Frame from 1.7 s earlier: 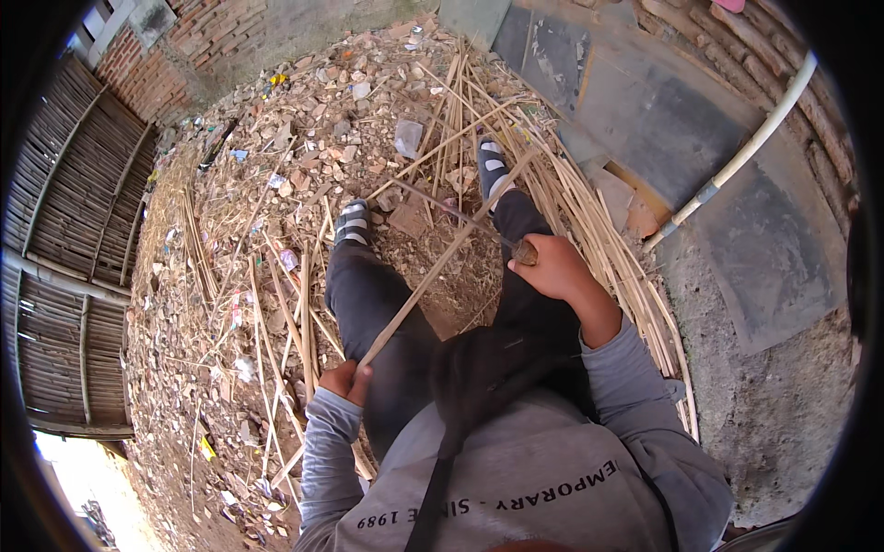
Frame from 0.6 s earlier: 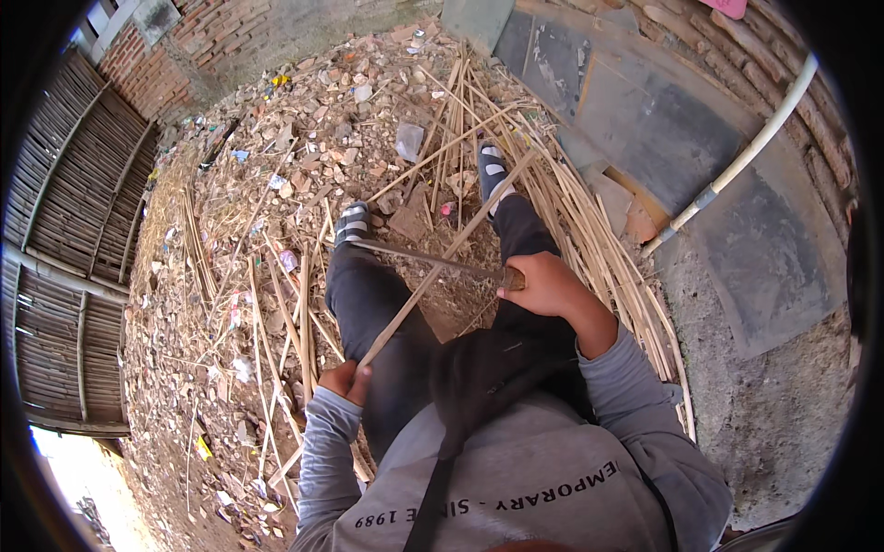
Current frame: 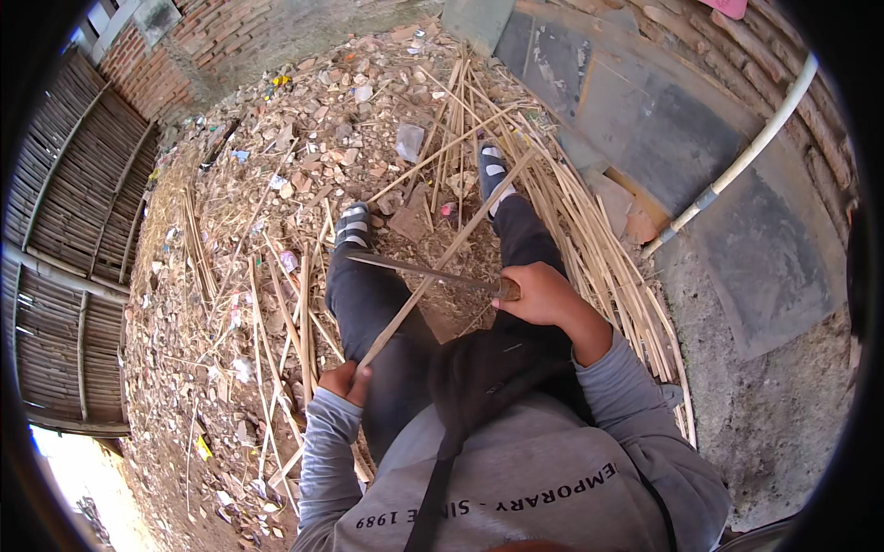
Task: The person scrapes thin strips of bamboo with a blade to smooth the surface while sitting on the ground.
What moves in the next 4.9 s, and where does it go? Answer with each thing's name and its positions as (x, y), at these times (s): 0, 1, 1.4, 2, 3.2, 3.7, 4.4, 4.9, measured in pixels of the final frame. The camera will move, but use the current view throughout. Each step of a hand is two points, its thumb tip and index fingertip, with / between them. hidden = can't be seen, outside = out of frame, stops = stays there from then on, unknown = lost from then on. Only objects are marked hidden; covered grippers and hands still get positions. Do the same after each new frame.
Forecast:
long knife with wooden handle: (442, 276) (463, 239) (458, 254) (461, 247) (478, 228) (457, 256) stops
right hand: (496, 304)/(510, 290) (505, 284)/(519, 270) (513, 291)/(521, 273) (512, 290)/(522, 278) (518, 279)/(530, 260) (507, 299)/(519, 281) (504, 302)/(515, 284) (501, 306)/(514, 288)

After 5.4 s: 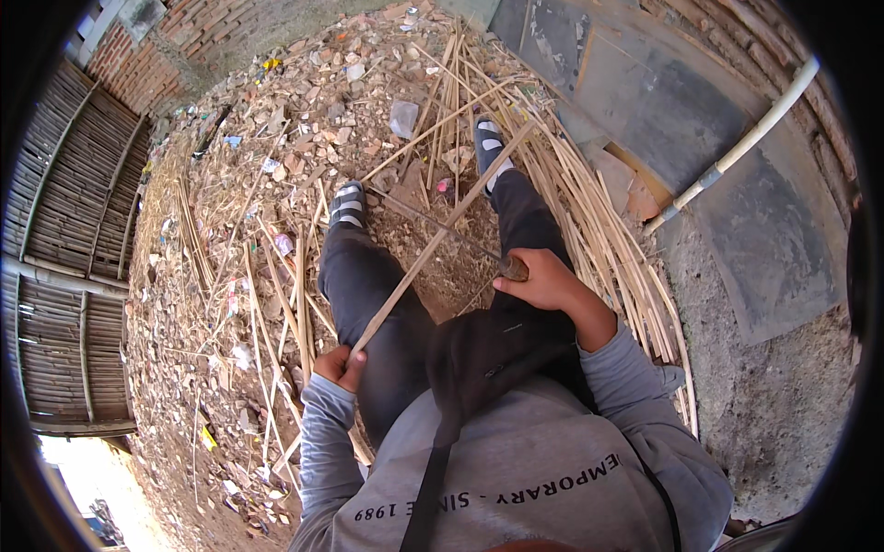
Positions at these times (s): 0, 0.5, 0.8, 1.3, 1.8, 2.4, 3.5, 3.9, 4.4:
long knife with wooden handle: (452, 232) (454, 233) (454, 232) (454, 233) (464, 230) (451, 246) (460, 229) (470, 235) (504, 209)
right hand: (496, 286)/(510, 269) (495, 288)/(508, 268) (495, 288)/(507, 270) (494, 288)/(507, 271) (527, 269)/(539, 257) (517, 277)/(528, 263) (517, 274)/(530, 260) (525, 275)/(537, 260) (544, 258)/(557, 246)

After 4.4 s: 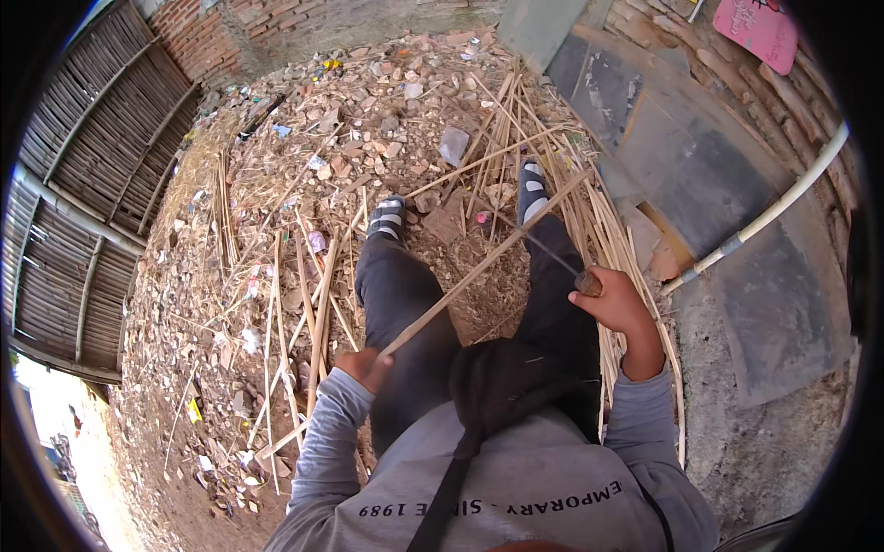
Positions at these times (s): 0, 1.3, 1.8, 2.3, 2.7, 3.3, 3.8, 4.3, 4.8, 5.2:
long knife with wooden handle: (543, 248) (504, 275) (485, 284) (502, 270) (505, 270) (487, 280) (527, 255) (514, 256) stops
right hand: (572, 299)/(585, 290) (554, 317)/(567, 303) (541, 323)/(554, 310) (546, 319)/(561, 307) (548, 315)/(562, 303) (534, 327)/(547, 312) (554, 306)/(566, 295) (549, 305)/(565, 294) (543, 313)/(558, 298) (543, 315)/(557, 301)

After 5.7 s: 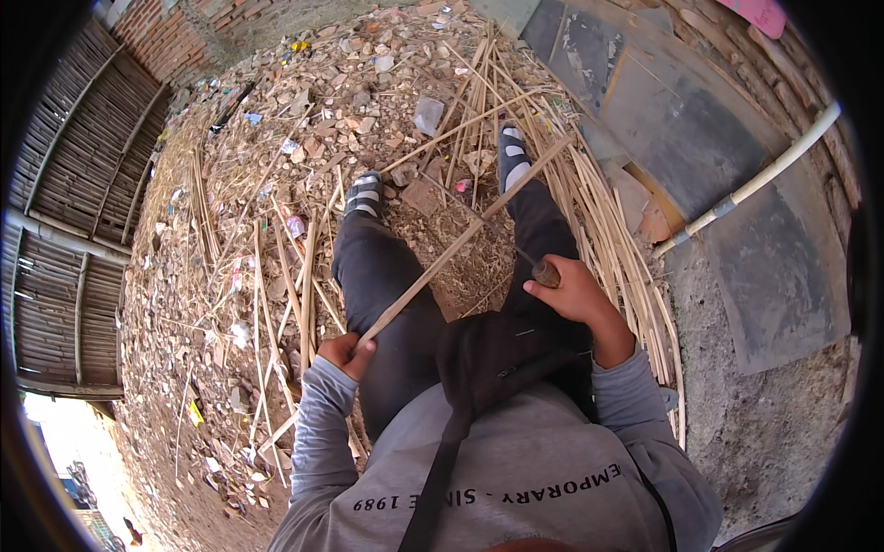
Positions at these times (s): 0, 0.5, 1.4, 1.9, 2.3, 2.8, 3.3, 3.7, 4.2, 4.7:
right hand: (528, 288)/(541, 272) (525, 289)/(539, 271) (537, 285)/(550, 270) (557, 276)/(569, 265) (552, 276)/(564, 267) (538, 283)/(553, 272) (531, 285)/(544, 272) (532, 280)/(545, 267) (527, 284)/(542, 272) (527, 281)/(537, 260)

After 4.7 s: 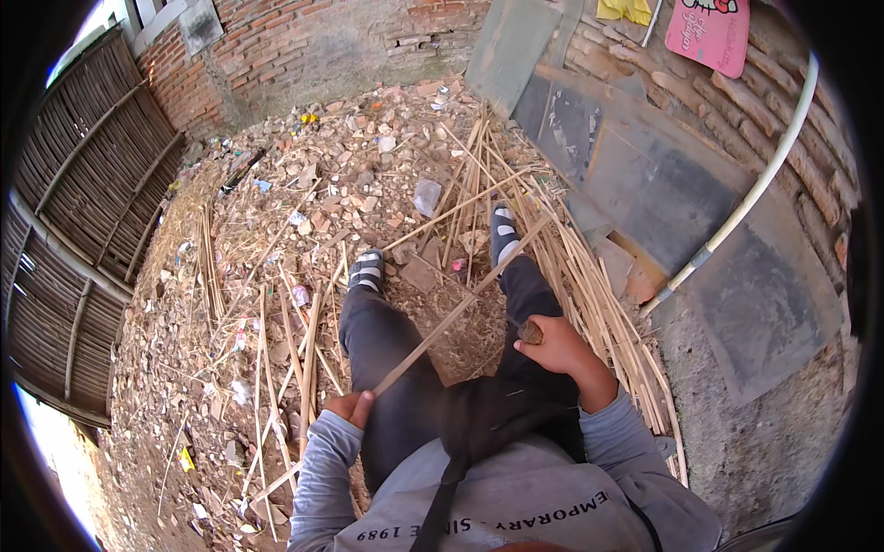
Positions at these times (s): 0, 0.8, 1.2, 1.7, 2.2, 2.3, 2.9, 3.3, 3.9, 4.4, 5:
long knife with wooden handle: (478, 297) (462, 317) (469, 310) (475, 313) (472, 314) (473, 315) (465, 321) (470, 320) (482, 304) (472, 310) (480, 315)
right hand: (516, 347)/(525, 328) (510, 360)/(520, 345) (512, 357)/(522, 341) (511, 359)/(520, 341) (512, 361)/(522, 348) (516, 357)/(526, 343) stops

